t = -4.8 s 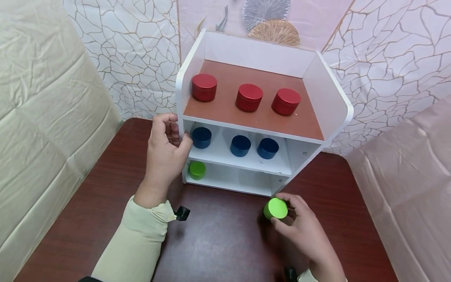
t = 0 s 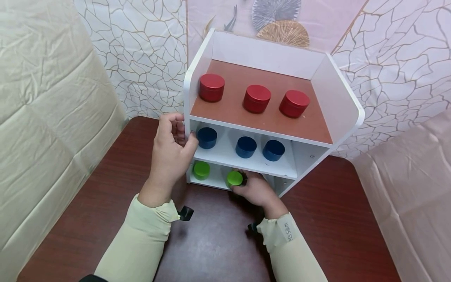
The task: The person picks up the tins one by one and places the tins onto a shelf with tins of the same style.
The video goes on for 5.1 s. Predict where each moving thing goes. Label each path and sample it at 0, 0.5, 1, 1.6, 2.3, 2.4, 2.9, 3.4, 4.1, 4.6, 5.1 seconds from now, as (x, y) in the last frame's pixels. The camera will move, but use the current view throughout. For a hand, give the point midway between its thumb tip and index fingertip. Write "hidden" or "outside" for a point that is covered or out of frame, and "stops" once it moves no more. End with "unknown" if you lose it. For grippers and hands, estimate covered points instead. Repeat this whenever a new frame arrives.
right hand: (236, 179) (236, 180) (236, 179) (237, 179) (237, 178) (238, 178) (239, 176) (243, 177) (248, 184) (252, 189) (261, 195)

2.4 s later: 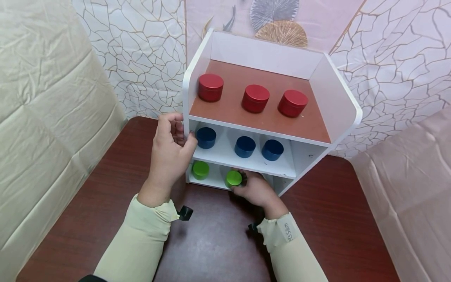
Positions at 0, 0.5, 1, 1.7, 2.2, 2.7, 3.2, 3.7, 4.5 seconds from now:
right hand: (237, 178) (238, 176) (243, 177) (247, 183) (252, 189) (260, 194) (270, 199) (275, 202) (277, 208)

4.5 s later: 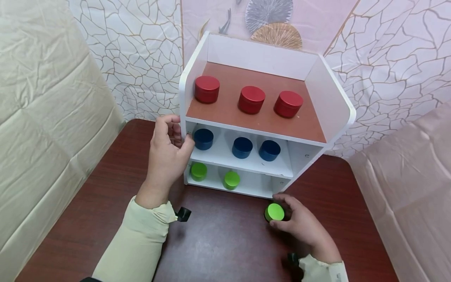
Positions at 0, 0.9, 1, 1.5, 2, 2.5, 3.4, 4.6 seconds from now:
lime green round tin: (275, 212) (275, 213) (275, 213) (275, 213) (274, 213) (272, 212) (263, 209) (259, 200)
right hand: (275, 208) (274, 210) (274, 211) (274, 212) (273, 211) (272, 211) (263, 207) (260, 197)

